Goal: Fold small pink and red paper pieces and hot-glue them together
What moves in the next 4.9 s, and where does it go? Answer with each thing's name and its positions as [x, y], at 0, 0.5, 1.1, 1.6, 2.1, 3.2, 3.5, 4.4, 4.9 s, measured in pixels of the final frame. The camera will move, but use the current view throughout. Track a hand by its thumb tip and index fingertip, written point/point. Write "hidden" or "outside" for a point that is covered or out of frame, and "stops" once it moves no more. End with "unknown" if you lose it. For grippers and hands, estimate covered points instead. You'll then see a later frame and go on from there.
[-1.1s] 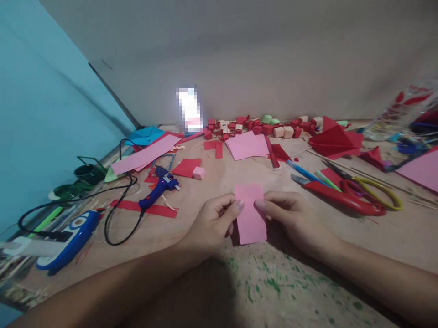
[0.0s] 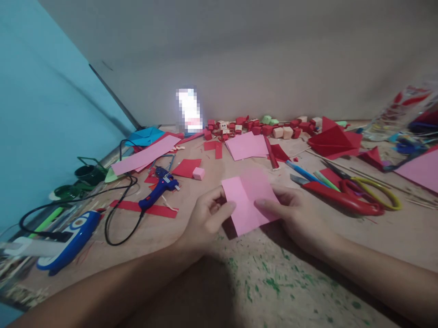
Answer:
small pink paper square: [250, 201] [252, 201] [251, 206] [250, 217] [252, 214] [253, 222] [257, 230] [248, 217] [245, 212]
left hand: [241, 201]/[243, 198] [244, 199]/[242, 191] [234, 193]/[231, 185] [247, 205]/[241, 184] [248, 203]/[245, 215] [247, 203]/[243, 222] [252, 211]/[244, 229] [243, 200]/[238, 216] [246, 203]/[244, 212]
right hand: [253, 200]/[246, 191] [255, 198]/[247, 196] [262, 209]/[251, 194] [247, 214]/[245, 220] [246, 218]/[250, 217] [252, 205]/[259, 227] [255, 200]/[260, 224] [249, 208]/[252, 228] [247, 208]/[252, 225]

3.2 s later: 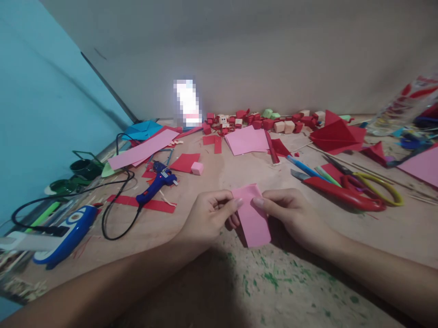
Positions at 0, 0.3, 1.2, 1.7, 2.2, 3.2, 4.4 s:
small pink paper square: [253, 217] [256, 225] [248, 213] [244, 207] [239, 200] [236, 194] [250, 194]
left hand: [246, 199]/[242, 217] [252, 206]/[243, 225] [242, 196]/[237, 211] [245, 198]/[243, 207] [242, 191]/[236, 203] [238, 188]/[233, 199] [247, 203]/[244, 208]
right hand: [252, 200]/[258, 223] [255, 195]/[260, 219] [249, 203]/[252, 224] [246, 204]/[251, 220] [246, 207]/[252, 226] [247, 205]/[242, 216] [262, 207]/[242, 181]

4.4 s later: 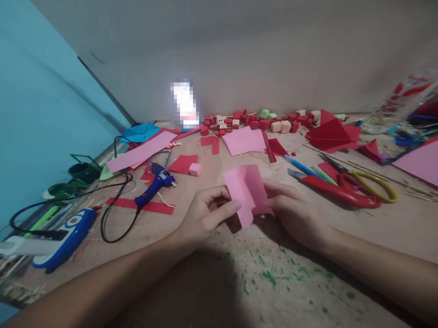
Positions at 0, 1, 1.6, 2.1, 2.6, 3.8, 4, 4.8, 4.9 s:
small pink paper square: [246, 193] [243, 202] [245, 215] [249, 197] [242, 199] [251, 186] [252, 187] [253, 202] [253, 204]
left hand: [244, 203]/[241, 208] [221, 191]/[230, 191] [237, 198]/[239, 189] [249, 209]/[247, 194] [247, 206]/[237, 204] [222, 198]/[236, 185] [230, 207]/[245, 204] [245, 203]/[238, 194] [244, 202]/[242, 202]
right hand: [258, 206]/[239, 181] [259, 199]/[250, 191] [243, 205]/[246, 218] [254, 187]/[249, 195] [247, 214]/[234, 178] [256, 188]/[253, 187] [259, 186]/[253, 186] [251, 198]/[249, 201] [250, 200]/[247, 204]

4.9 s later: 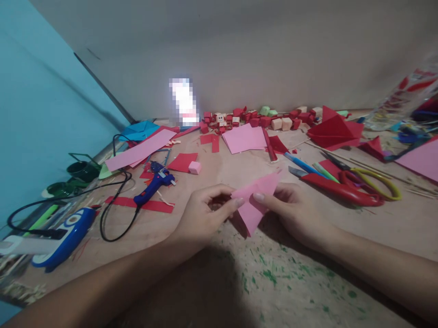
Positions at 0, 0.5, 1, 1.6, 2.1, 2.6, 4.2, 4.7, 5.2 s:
small pink paper square: [254, 202] [255, 200] [255, 201] [254, 207] [253, 213] [253, 215] [246, 203] [243, 196] [235, 189]
left hand: [244, 200]/[242, 201] [242, 200]/[244, 205] [244, 200]/[244, 210] [240, 198]/[238, 218] [245, 202]/[238, 220] [243, 202]/[233, 222] [235, 193]/[230, 211] [234, 189]/[230, 207] [226, 181]/[224, 198]
right hand: [250, 198]/[247, 202] [249, 205]/[239, 202] [246, 208]/[242, 208] [253, 196]/[245, 202] [246, 207]/[245, 212] [251, 199]/[256, 214] [247, 202]/[259, 221] [243, 203]/[255, 224] [238, 207]/[244, 226]

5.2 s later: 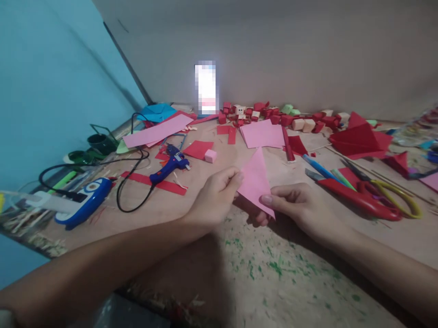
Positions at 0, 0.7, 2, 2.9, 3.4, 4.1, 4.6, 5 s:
small pink paper square: [256, 182] [247, 173] [262, 215] [262, 217] [255, 211] [240, 181] [253, 182] [259, 176]
left hand: [247, 173]/[242, 189] [236, 163]/[231, 180] [277, 204]/[258, 209] [263, 185]/[257, 196] [240, 163]/[239, 172] [238, 161]/[231, 168] [253, 168]/[252, 179] [249, 178]/[251, 178]
right hand: [258, 199]/[260, 218] [262, 193]/[263, 213] [261, 207]/[275, 221] [259, 203]/[269, 220] [259, 204]/[274, 224] [264, 192]/[264, 212] [258, 202]/[255, 175] [277, 181]/[265, 178]

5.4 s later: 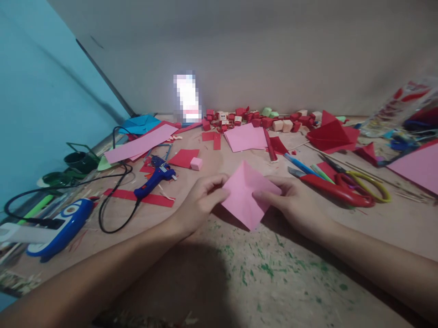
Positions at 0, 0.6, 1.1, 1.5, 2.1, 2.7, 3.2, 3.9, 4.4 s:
small pink paper square: [249, 195] [246, 194] [243, 207] [259, 186] [258, 188] [258, 189] [257, 196] [255, 197] [257, 202]
left hand: [234, 190]/[232, 198] [224, 177]/[229, 175] [237, 184]/[233, 162] [253, 201]/[249, 204] [247, 198]/[247, 199] [246, 192]/[245, 207] [253, 195]/[247, 205] [248, 196]/[242, 210] [249, 199]/[245, 213]
right hand: [251, 194]/[250, 195] [258, 188]/[251, 177] [244, 205]/[238, 198] [260, 183]/[260, 188] [251, 196]/[246, 191] [251, 195]/[250, 201] [258, 192]/[248, 208] [257, 192]/[255, 205] [259, 186]/[261, 199]

